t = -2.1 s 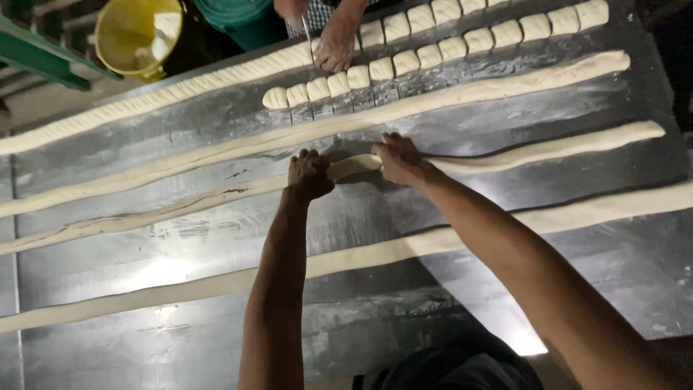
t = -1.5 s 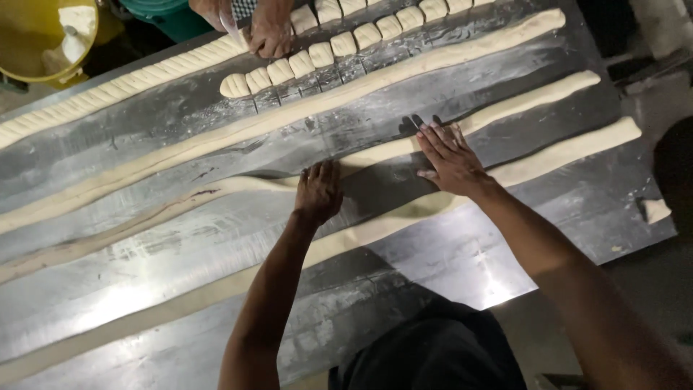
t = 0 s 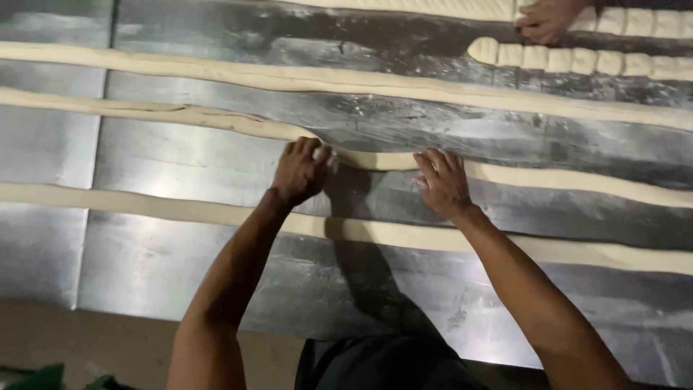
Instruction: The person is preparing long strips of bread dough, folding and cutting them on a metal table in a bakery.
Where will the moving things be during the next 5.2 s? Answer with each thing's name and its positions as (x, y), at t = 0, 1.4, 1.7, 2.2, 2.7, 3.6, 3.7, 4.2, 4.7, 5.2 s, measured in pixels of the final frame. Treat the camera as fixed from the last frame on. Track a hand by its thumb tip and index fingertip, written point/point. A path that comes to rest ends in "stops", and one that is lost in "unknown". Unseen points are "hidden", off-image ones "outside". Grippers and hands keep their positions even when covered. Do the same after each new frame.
long dough rope with purple filling: (346, 158) (185, 116) (186, 119) (217, 146) (129, 115) (41, 117) (33, 114) outside outside outside
left hand: (326, 168)/(330, 152) (204, 134)/(198, 100) (194, 126)/(199, 111) (196, 158)/(203, 142) (93, 126)/(95, 114) (24, 122)/(29, 97) (22, 126)/(29, 105) outside outside outside
right hand: (413, 179)/(414, 157) (239, 143)/(238, 109) (245, 146)/(247, 123) (290, 187)/(294, 151) (180, 159)/(184, 134) (77, 150)/(80, 115) (64, 151)/(70, 115) outside outside outside

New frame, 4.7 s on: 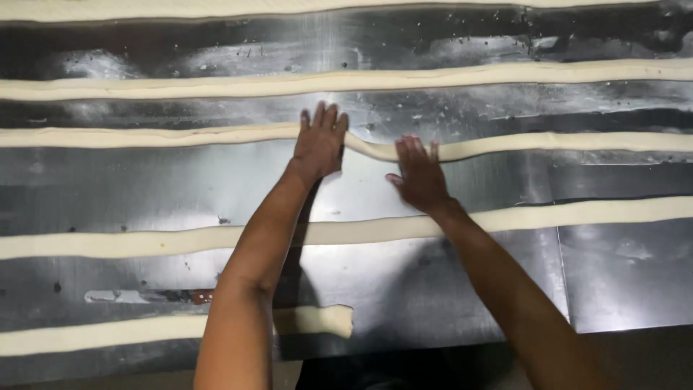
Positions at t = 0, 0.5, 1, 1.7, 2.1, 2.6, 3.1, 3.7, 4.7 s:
long dough rope with purple filling: (357, 144) (273, 156) (132, 134) (39, 132) (30, 135) (15, 132) (28, 152) outside outside
left hand: (341, 153)/(349, 117) (269, 171)/(274, 146) (167, 159)/(176, 133) (18, 223)/(31, 207) outside outside outside/(8, 144) outside outside
right hand: (388, 175)/(400, 138) (303, 181)/(311, 138) (193, 174)/(197, 136) (73, 166)/(77, 131) (37, 150)/(36, 121) (51, 152)/(34, 121) (38, 172)/(27, 151) outside outside

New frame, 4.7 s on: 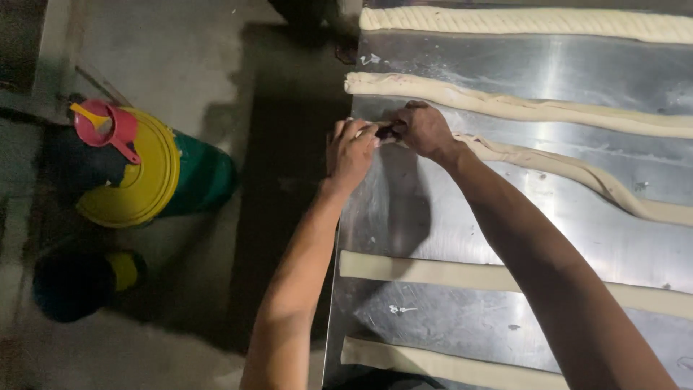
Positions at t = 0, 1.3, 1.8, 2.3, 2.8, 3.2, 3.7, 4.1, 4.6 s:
long dough rope with purple filling: (520, 156) (514, 158) (517, 156) (499, 151) (496, 151) (507, 151) (501, 151) (489, 149) (488, 151)
left hand: (377, 144)/(378, 129) (391, 140)/(398, 134) (392, 138)/(398, 132) (358, 146)/(361, 136) (380, 151)/(384, 142) (376, 136)/(385, 126) (377, 147)/(381, 136) (360, 150)/(365, 141) (363, 149)/(365, 136)
right hand: (394, 133)/(391, 119) (406, 140)/(407, 134) (413, 148)/(408, 138) (405, 148)/(395, 129) (393, 138)/(395, 128) (403, 153)/(395, 138) (402, 147)/(401, 138) (384, 139)/(376, 124) (386, 150)/(379, 141)

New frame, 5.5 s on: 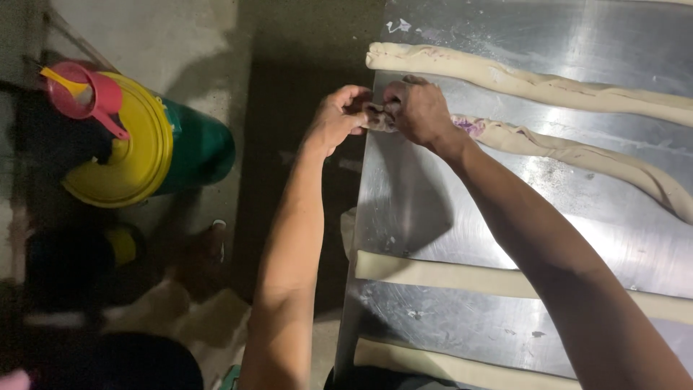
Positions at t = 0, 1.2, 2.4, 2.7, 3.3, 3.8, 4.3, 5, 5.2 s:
long dough rope with purple filling: (531, 143) (544, 142) (615, 159) (601, 158) (594, 166) (583, 166) (580, 167) (588, 162) (600, 169)
left hand: (369, 115)/(369, 97) (382, 144)/(384, 137) (493, 141)/(509, 108) (466, 162)/(485, 152) (402, 164)/(407, 150) (394, 186)/(410, 160) (406, 191)/(425, 169) (392, 175)/(403, 150) (412, 192)/(425, 157)
right hand: (395, 109)/(389, 102) (451, 132)/(447, 123) (521, 162)/(530, 127) (518, 184)/(523, 153) (518, 197)/(521, 177) (474, 207)/(463, 181) (481, 225)/(488, 191) (520, 210)/(516, 172) (537, 219)/(532, 162)

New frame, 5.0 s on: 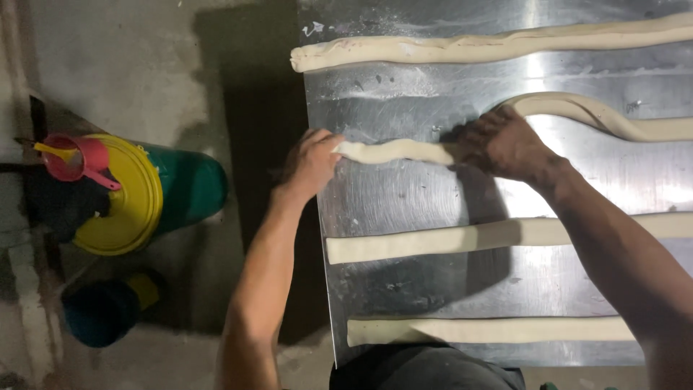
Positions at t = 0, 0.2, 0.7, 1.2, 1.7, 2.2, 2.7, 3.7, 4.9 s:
long dough rope with purple filling: (509, 109) (519, 113) (562, 123) (621, 123) (665, 133) (674, 128) (689, 126) (586, 139) (501, 153)
left hand: (340, 164)/(345, 139) (360, 175)/(363, 141) (450, 155)/(449, 130) (530, 150)/(538, 114) (576, 148)/(597, 101) (582, 149)/(593, 125) (555, 159)/(567, 129) (371, 168)/(363, 122) (330, 168)/(318, 144)
right hand: (467, 169)/(454, 135) (482, 173)/(464, 122) (551, 149)/(532, 116) (605, 143)/(610, 110) (683, 160)/(687, 106) (670, 147)/(669, 111) (601, 155)/(608, 125) (510, 173)/(511, 125) (401, 159)/(402, 153)

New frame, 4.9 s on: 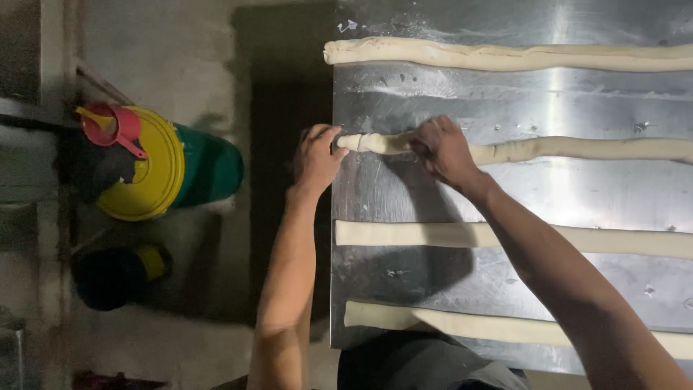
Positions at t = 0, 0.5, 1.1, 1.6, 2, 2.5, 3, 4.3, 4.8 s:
long dough rope with purple filling: (509, 152) (536, 147) (549, 142) (534, 144) (525, 148) (562, 147) (653, 153) (527, 149) (545, 151)
left hand: (348, 152)/(340, 128) (421, 163)/(429, 132) (449, 162)/(453, 129) (370, 158)/(366, 133) (391, 160)/(391, 132) (418, 161)/(420, 133) (558, 161)/(560, 145) (401, 178)/(360, 136) (434, 181)/(395, 134)
right hand: (415, 149)/(416, 144) (501, 219)/(498, 192) (472, 157)/(473, 124) (449, 151)/(440, 125) (417, 159)/(410, 132) (510, 163)/(510, 133) (630, 165)/(631, 138) (428, 152)/(414, 129) (455, 156)/(442, 130)

